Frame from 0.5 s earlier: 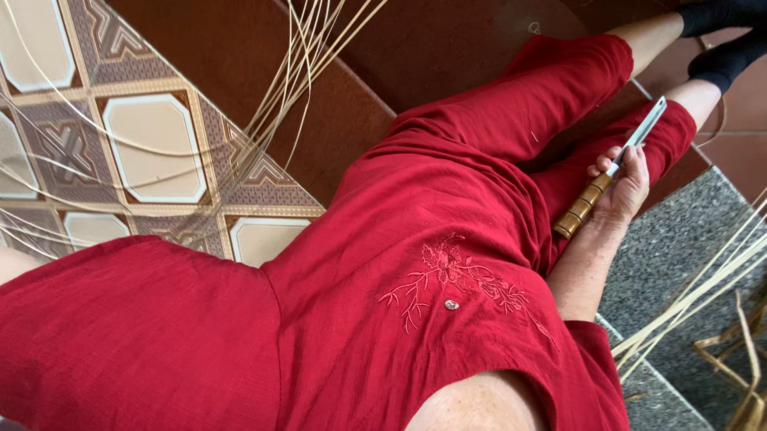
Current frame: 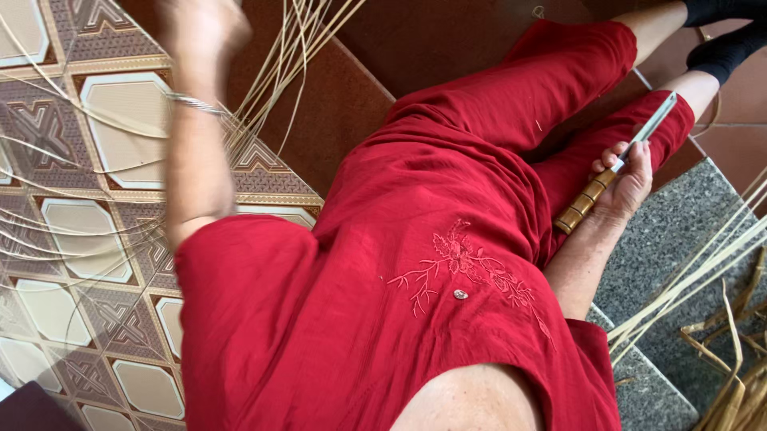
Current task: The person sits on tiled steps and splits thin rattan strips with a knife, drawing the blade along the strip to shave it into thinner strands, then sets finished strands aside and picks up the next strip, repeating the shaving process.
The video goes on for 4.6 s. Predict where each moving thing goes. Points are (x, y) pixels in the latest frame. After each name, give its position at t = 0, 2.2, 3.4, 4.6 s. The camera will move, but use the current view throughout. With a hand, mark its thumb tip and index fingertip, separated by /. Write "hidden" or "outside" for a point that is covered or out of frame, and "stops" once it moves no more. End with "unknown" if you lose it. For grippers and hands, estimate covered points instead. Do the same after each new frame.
knife with wooden handle: (616, 165) hidden hidden (619, 204)
long pale rattan strip: hidden hidden outside (539, 63)
left hand: (244, 15)/(252, 9) (543, 122)/(545, 115) outside (560, 103)/(578, 101)

